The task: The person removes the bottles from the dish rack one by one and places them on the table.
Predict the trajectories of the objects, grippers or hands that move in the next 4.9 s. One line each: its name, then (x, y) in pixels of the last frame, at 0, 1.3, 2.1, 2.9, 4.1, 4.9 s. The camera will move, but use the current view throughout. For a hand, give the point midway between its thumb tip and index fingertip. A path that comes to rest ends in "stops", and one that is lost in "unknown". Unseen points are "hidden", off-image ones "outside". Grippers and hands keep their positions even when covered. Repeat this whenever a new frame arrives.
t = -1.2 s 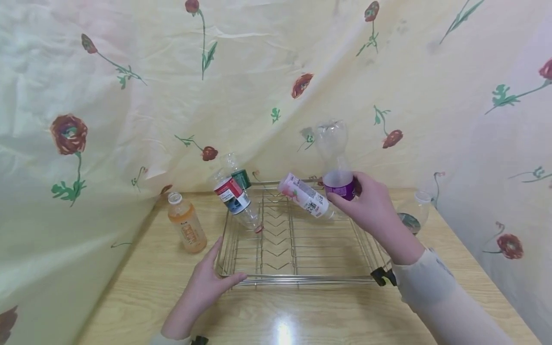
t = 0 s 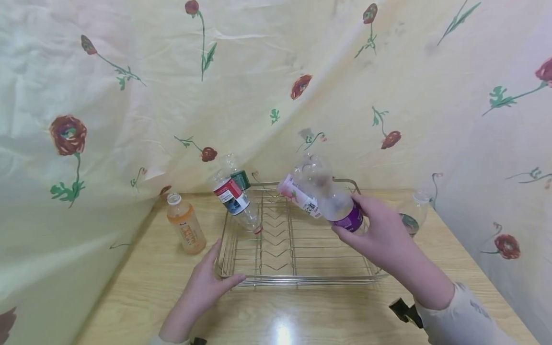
clear bottle with purple label: (335, 202) (332, 228) (327, 247) (321, 264) (310, 291) (301, 293)
left hand: (242, 254) (249, 250) (254, 251) (262, 260) (286, 283) (285, 297)
right hand: (347, 217) (348, 237) (344, 253) (340, 267) (326, 293) (319, 297)

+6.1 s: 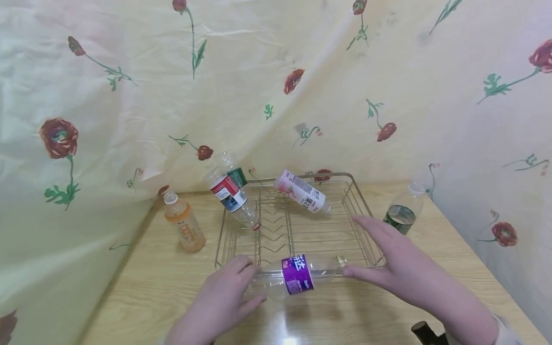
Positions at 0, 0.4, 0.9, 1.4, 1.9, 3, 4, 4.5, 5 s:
clear bottle with purple label: (287, 276) (277, 263) (256, 247) (231, 242) (207, 238) (178, 237) (186, 242) stops
left hand: (272, 283) (264, 278) (249, 264) (230, 258) (214, 256) (194, 251) (199, 251) stops
right hand: (357, 242) (370, 239) (378, 241) stops

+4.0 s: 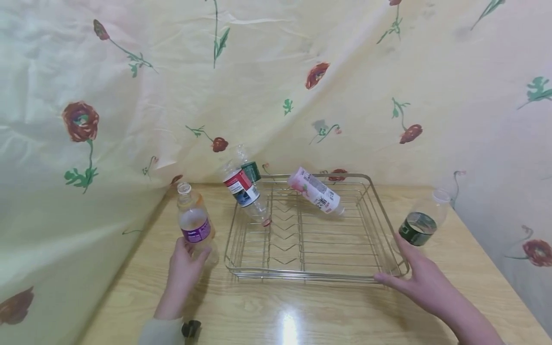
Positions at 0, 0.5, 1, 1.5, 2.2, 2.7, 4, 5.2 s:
left hand: (209, 243) (209, 243) (209, 242) (198, 235) (184, 225) (185, 220) (206, 216) (242, 213)

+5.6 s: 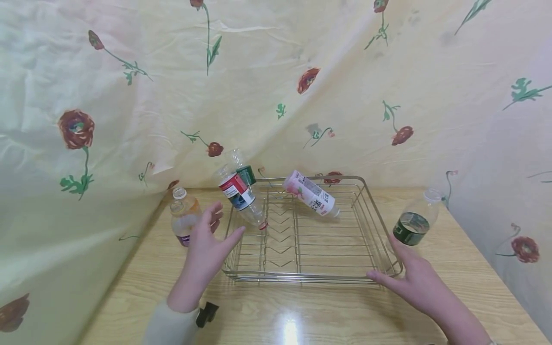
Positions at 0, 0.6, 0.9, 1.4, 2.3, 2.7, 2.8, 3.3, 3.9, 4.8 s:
left hand: (241, 215) (243, 212) (243, 210) (246, 207) (244, 202) (245, 202) (245, 202) (246, 201) (251, 200) (250, 195)

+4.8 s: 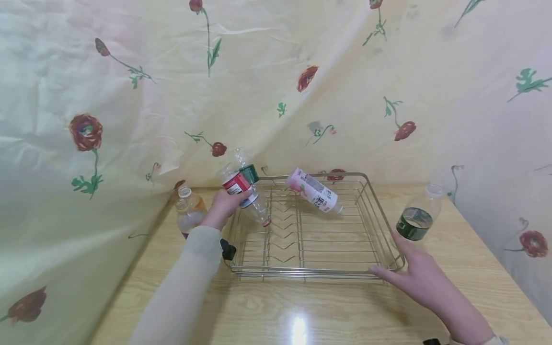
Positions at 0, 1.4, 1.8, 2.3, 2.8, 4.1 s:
clear bottle with red and blue label: (241, 190) (239, 183) (239, 184) (242, 188) (243, 190) (258, 209)
left hand: (253, 193) (250, 184) (251, 184) (254, 189) (255, 193) (270, 211)

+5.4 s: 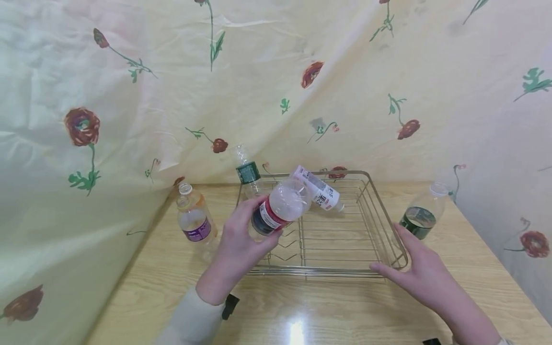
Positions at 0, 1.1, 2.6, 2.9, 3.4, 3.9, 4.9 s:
clear bottle with red and blue label: (270, 216) (290, 225) (309, 240) (312, 240) (314, 241) (319, 242) (320, 242)
left hand: (284, 216) (300, 226) (315, 241) (317, 242) (317, 240) (321, 238) (328, 241)
right hand: (394, 241) (381, 242) (353, 244) (346, 245) (340, 249) (337, 247) (345, 244)

